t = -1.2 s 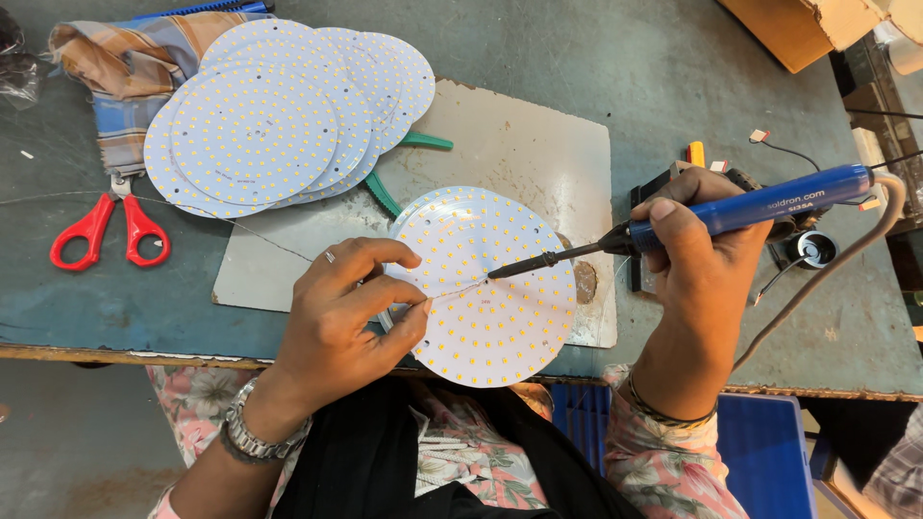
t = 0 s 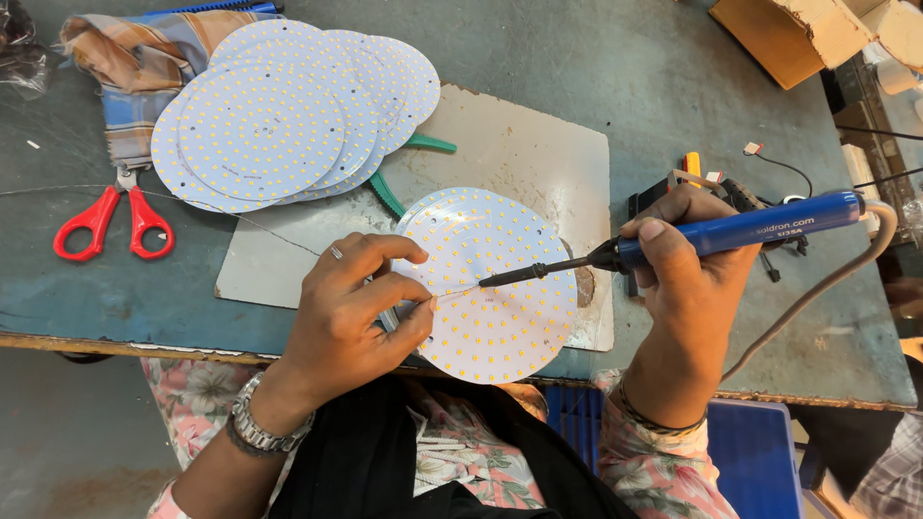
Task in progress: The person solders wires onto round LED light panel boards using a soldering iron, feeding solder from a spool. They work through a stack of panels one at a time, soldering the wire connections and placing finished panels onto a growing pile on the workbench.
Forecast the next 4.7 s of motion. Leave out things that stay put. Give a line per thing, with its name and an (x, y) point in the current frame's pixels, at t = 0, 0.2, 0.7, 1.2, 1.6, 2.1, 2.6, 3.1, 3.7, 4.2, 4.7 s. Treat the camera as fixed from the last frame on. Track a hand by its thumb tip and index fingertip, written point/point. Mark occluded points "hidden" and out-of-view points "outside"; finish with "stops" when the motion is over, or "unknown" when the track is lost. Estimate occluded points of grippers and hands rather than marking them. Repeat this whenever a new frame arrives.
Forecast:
blue soldering iron: (666, 247) (680, 249) (737, 261) (756, 275) (733, 295) (677, 283) (669, 278) (702, 294) (686, 288) (682, 284) (722, 291)
thin solder wire strand: (286, 239) (266, 247) (215, 247) (240, 240) (259, 235) (294, 244) (305, 242) (311, 260) (319, 250) (325, 246) (264, 266)
round white LED panel: (485, 291) (485, 291) (485, 291) (284, 105) (202, 147) stops
left hand: (428, 307)/(417, 300) (413, 304)/(400, 301) (354, 332)/(358, 331) (204, 165)/(203, 161) (396, 253)/(384, 248) (439, 301)/(424, 296) (450, 293)/(439, 293) (458, 315)/(445, 312) (463, 316)/(448, 317) (470, 310)/(456, 310) (427, 323)/(423, 310)
right hand: (654, 225)/(642, 238) (686, 226)/(675, 236) (766, 241)/(776, 241) (795, 264)/(769, 273) (759, 285)/(741, 293) (687, 266)/(685, 269) (674, 257)/(659, 270) (717, 274)/(725, 279) (697, 267)/(710, 261) (688, 259)/(677, 277) (746, 268)/(751, 272)

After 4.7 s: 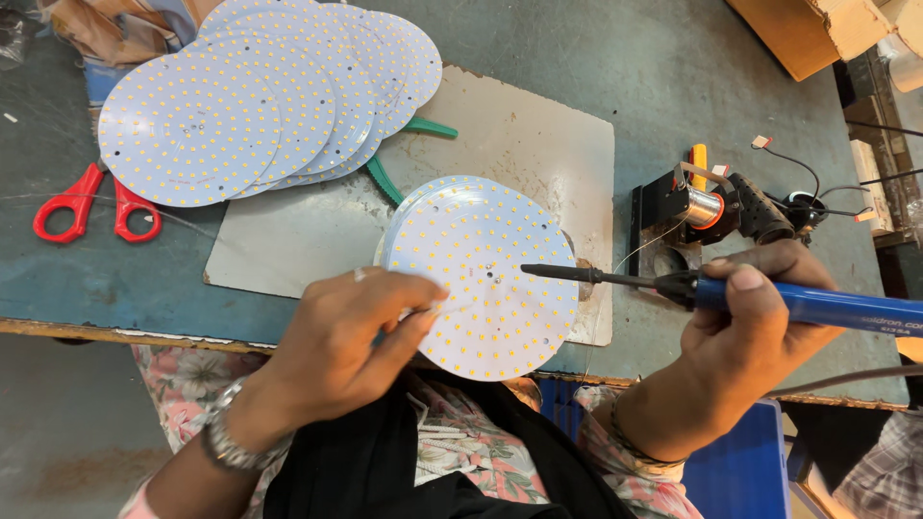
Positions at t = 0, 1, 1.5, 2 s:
blue soldering iron: (728, 296) (751, 297) (720, 294) (674, 279)
thin solder wire strand: (257, 255) hidden hidden (307, 225)
round white LED panel: (483, 283) (356, 147) (300, 92) (300, 92)
left hand: (425, 318)/(421, 305) (221, 165)/(230, 168) (418, 222)/(407, 219) (458, 284)/(446, 287)
right hand: (755, 273)/(759, 278) (776, 285)/(791, 284) (741, 280)/(752, 278) (679, 258)/(664, 271)

